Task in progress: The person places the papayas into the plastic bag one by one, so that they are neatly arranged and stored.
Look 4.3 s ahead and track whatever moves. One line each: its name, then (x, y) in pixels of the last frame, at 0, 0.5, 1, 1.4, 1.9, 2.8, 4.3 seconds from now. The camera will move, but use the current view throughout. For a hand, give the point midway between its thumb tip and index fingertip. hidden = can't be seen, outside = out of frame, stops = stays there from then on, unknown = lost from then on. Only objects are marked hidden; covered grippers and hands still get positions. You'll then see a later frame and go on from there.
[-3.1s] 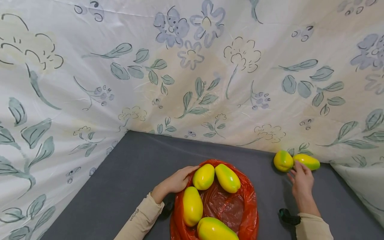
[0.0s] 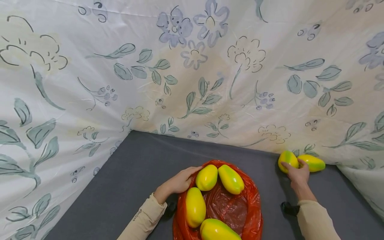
yellow-green papaya: (288, 162) (287, 162) (280, 160) (279, 159) (273, 158) (258, 161) (231, 178)
right hand: (295, 161) (294, 160) (289, 161) (287, 159) (281, 158) (266, 161) (240, 175)

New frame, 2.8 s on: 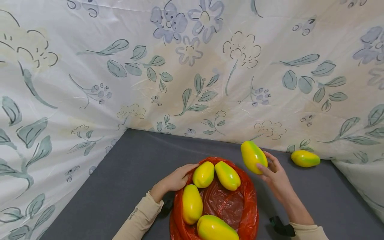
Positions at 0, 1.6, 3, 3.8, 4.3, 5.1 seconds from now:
yellow-green papaya: (254, 157) (227, 175) (214, 193) (211, 198) (211, 201) (214, 204)
right hand: (262, 157) (236, 171) (223, 187) (219, 192) (218, 195) (221, 201)

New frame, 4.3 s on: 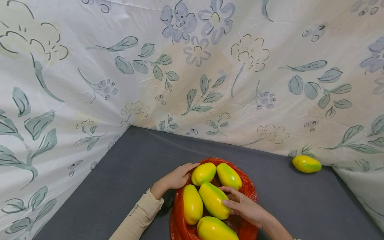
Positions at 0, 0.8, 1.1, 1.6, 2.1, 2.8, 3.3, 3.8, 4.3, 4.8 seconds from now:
right hand: (222, 194) (225, 200) (225, 202) (223, 200) (225, 198) (223, 196) stops

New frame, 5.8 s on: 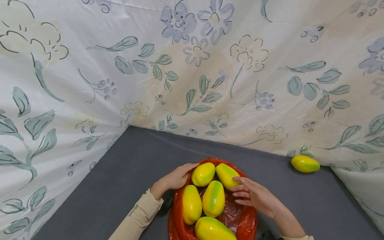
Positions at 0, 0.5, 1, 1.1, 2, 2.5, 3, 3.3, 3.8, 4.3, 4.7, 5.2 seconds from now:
right hand: (238, 180) (246, 173) (252, 170) (254, 169) (277, 163) (289, 162) (301, 165) (307, 165) (317, 167) (319, 166) (318, 163) (316, 163)

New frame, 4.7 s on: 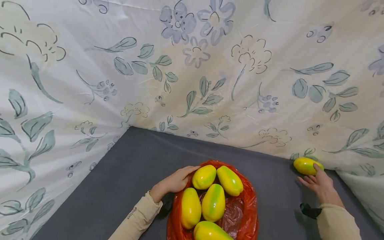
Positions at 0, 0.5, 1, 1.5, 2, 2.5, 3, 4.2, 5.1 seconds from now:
yellow-green papaya: (308, 167) (308, 167) (307, 167) (308, 168) (306, 167) (303, 166) (300, 165) (287, 163) (267, 165)
right hand: (324, 168) (321, 167) (320, 165) (317, 164) (314, 165) unknown

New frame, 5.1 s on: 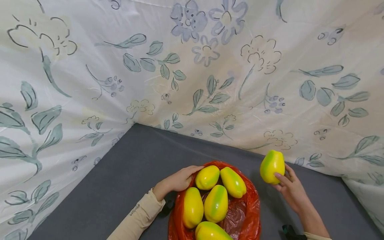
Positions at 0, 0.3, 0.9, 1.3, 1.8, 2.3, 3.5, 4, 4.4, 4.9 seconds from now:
yellow-green papaya: (272, 167) (271, 167) (268, 173) (264, 177) (260, 183) (257, 189) (252, 198) (252, 205) (251, 209) (247, 216)
right hand: (282, 168) (280, 168) (277, 173) (274, 175) (267, 181) (263, 184) (257, 195) (258, 200) (257, 203) (254, 208)

